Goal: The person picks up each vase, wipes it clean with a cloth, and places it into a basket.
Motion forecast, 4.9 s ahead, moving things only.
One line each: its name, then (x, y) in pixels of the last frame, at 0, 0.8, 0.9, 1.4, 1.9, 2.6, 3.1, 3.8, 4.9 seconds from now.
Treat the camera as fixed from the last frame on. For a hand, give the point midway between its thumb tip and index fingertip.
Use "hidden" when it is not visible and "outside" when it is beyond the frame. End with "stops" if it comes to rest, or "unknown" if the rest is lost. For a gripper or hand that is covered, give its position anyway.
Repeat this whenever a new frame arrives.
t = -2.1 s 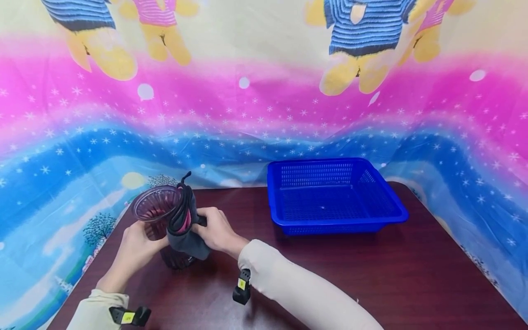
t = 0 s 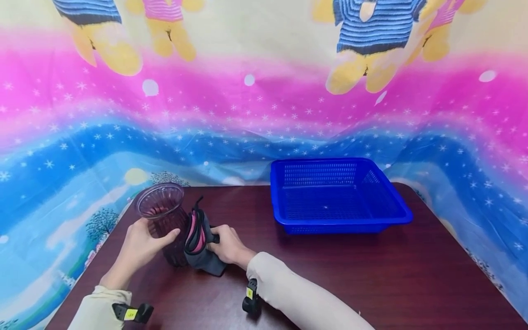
gray and pink cloth: (200, 242) (189, 223) (189, 221) (190, 224) (196, 234) (203, 243) (204, 244) (196, 239) (189, 225)
right hand: (206, 244) (193, 223) (192, 222) (195, 225) (200, 234) (207, 245) (207, 246) (201, 238) (192, 224)

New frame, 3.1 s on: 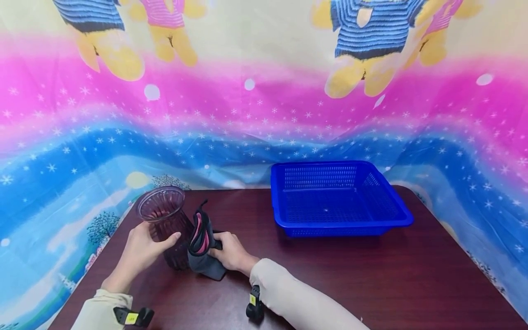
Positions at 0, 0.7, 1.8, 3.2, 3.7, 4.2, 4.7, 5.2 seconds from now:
gray and pink cloth: (204, 247) (196, 242) (190, 228) (203, 247) (200, 246) (191, 234) (186, 226) (190, 231)
right hand: (208, 249) (201, 241) (192, 226) (208, 249) (206, 247) (196, 234) (189, 224) (192, 229)

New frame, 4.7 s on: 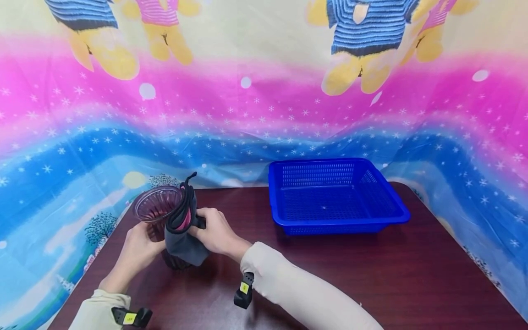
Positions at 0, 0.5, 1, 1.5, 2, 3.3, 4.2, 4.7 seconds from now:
gray and pink cloth: (183, 225) (187, 231) (195, 241) (200, 248) (200, 247) (185, 226) (193, 236) (201, 246)
right hand: (186, 224) (190, 229) (198, 241) (205, 250) (205, 249) (189, 224) (195, 234) (205, 248)

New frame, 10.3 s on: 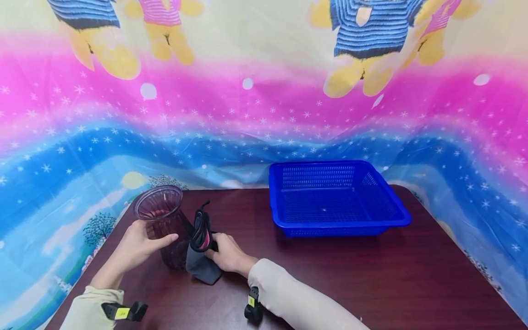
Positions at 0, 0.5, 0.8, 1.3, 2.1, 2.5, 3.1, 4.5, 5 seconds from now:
gray and pink cloth: (201, 247) (198, 245) (192, 235) (189, 229) (198, 242) (202, 247) (203, 248) (187, 228) (189, 230)
right hand: (205, 250) (204, 242) (200, 233) (196, 227) (204, 239) (207, 244) (207, 247) (192, 225) (193, 228)

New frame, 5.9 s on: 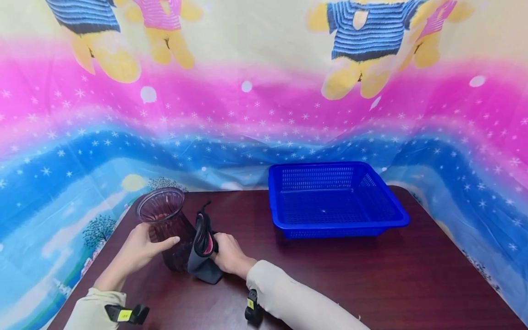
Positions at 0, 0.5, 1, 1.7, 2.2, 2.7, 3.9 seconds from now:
gray and pink cloth: (203, 248) (203, 248) (196, 244) (187, 230) (189, 232) (195, 240) (202, 250)
right hand: (211, 252) (209, 251) (202, 242) (194, 228) (195, 230) (202, 240) (209, 248)

